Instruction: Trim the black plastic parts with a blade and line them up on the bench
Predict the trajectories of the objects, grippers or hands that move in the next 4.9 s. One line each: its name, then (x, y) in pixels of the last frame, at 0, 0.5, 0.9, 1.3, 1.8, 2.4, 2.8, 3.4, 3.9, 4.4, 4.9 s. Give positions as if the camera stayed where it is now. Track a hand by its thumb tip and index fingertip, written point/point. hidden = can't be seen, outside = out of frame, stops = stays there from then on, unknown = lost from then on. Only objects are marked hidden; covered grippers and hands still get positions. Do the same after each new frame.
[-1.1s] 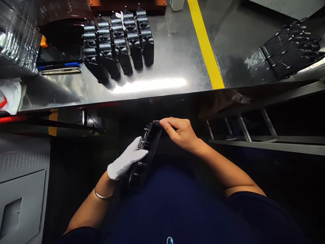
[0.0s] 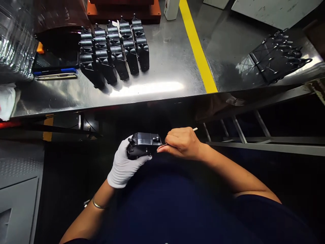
black plastic housing: (144, 145) (148, 148) (144, 144) (146, 150) (148, 156) (144, 156) (143, 156) (144, 148) (131, 137) (137, 141) (136, 141)
slim trimming knife: (178, 138) (180, 139) (180, 141) (181, 140) (177, 144) (171, 139) (171, 139) (163, 146) (157, 139) (159, 139) (157, 134)
left hand: (148, 156)/(135, 137) (151, 162)/(141, 138) (149, 154)/(137, 139) (142, 155)/(139, 143) (142, 159)/(143, 151) (143, 155)/(146, 147) (143, 152)/(144, 151) (145, 151)/(144, 138) (132, 138)/(134, 132) (138, 140)/(141, 135) (135, 143)/(138, 137)
right hand: (157, 151)/(171, 146) (159, 158)/(173, 149) (160, 154)/(172, 150) (164, 142)/(171, 147) (163, 154)/(182, 154) (155, 166)/(166, 149) (153, 162)/(166, 148) (153, 152)/(156, 148) (150, 137)/(147, 137) (154, 138)/(155, 138) (156, 130)/(157, 133)

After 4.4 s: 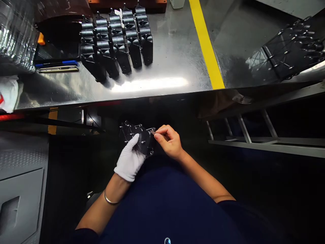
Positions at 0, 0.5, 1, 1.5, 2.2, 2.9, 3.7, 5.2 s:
black plastic housing: (138, 138) (137, 138) (136, 138) (132, 138) (138, 141) (147, 137) (136, 136) (144, 144)
slim trimming knife: (160, 136) (159, 130) (161, 137) (165, 148) (170, 144) (185, 128) (168, 133) (179, 126)
left hand: (139, 136)/(143, 131) (136, 139)/(139, 134) (136, 138)/(139, 133) (139, 151)/(142, 138) (142, 143)/(143, 141) (140, 144)/(143, 148) (138, 135)/(138, 129) (141, 140)/(144, 136)
right hand: (155, 135)/(156, 135) (158, 127)/(159, 129) (156, 137)/(157, 139) (158, 155)/(160, 155) (155, 157)/(166, 149) (169, 138)/(168, 122) (163, 127)/(163, 130) (160, 136)/(167, 136)

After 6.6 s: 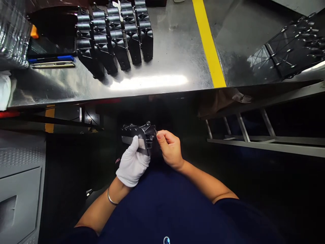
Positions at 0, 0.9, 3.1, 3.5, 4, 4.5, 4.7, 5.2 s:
black plastic housing: (140, 138) (139, 141) (117, 140) (127, 142) stops
slim trimming knife: (162, 136) (169, 141) (166, 144) (172, 139) (175, 141) stops
left hand: (137, 139)/(139, 134) (140, 140)/(144, 131) (140, 146)/(137, 144) (141, 145)/(137, 140) (142, 141)/(140, 140) (142, 142)/(140, 140) (142, 142)/(140, 139) (142, 142)/(139, 137)
right hand: (157, 134)/(154, 140) (164, 142)/(159, 144) (156, 144)/(162, 153) (161, 135)/(158, 135) (160, 138)/(160, 144) stops

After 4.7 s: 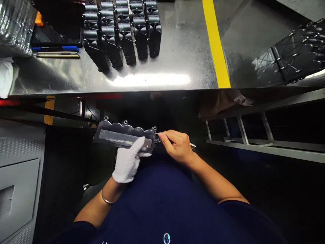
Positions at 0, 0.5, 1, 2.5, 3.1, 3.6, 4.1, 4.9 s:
black plastic housing: (126, 137) (127, 137) (139, 136) (134, 130) (155, 134) (154, 157) stops
slim trimming knife: (176, 140) (177, 140) (190, 138) (187, 139) (176, 138) (168, 140) (167, 145) (168, 146)
left hand: (145, 137)/(142, 135) (144, 137)/(141, 132) (149, 140)/(149, 133) (138, 132)/(140, 129) (146, 140)/(147, 135) (156, 145)/(157, 146) (150, 142)/(148, 146) (151, 144)/(149, 146)
right hand: (160, 134)/(160, 141) (160, 135)/(160, 143) (171, 159)/(179, 159) (169, 158)/(181, 157) (157, 147)/(158, 126) (162, 139)/(154, 137) (164, 146)/(154, 141) (165, 147)/(155, 142)

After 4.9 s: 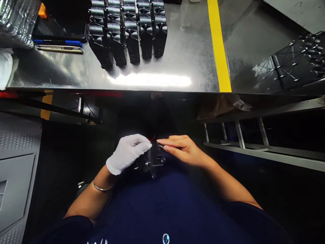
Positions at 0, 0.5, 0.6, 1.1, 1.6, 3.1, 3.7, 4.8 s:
black plastic housing: (151, 158) (152, 155) (152, 155) (152, 154) (151, 153) (152, 154) (151, 147) (146, 144)
slim trimming knife: (168, 147) (172, 140) (171, 141) (170, 145) (170, 146) (176, 148) (176, 141) (174, 138)
left hand: (151, 143)/(149, 146) (151, 143)/(148, 145) (150, 142)/(148, 144) (149, 141)/(147, 144) (148, 139)/(145, 143) (150, 142)/(147, 146) (146, 132)/(143, 140) (145, 124)/(147, 135)
right hand: (165, 148)/(156, 142) (168, 139)/(162, 142) (166, 140)/(165, 148) (163, 146)/(162, 152) (164, 146)/(164, 153) (157, 167)/(170, 160) (156, 153)/(167, 149) (163, 136)/(161, 139)

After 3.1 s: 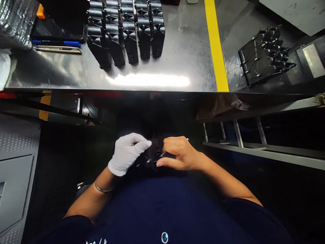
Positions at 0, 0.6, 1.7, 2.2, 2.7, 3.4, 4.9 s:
black plastic housing: (151, 153) (150, 147) (146, 144) (146, 144) (151, 143) (152, 139) (168, 24)
slim trimming knife: (174, 147) (174, 140) (172, 138) (172, 139) (177, 146) (171, 141) (263, 77)
black plastic housing: (264, 56) (264, 56) (264, 56) (264, 56) (264, 56) (264, 56) (277, 42)
left hand: (149, 142)/(146, 145) (145, 131)/(142, 139) (143, 124)/(146, 135) (142, 125)/(141, 136) (143, 128)/(141, 134) (143, 122)/(140, 130) (162, 116)/(159, 116)
right hand: (156, 166)/(169, 159) (155, 152)/(166, 149) (162, 135)/(160, 139) (162, 139)/(161, 145) (171, 151)/(169, 160) (156, 154)/(169, 152) (247, 71)/(252, 75)

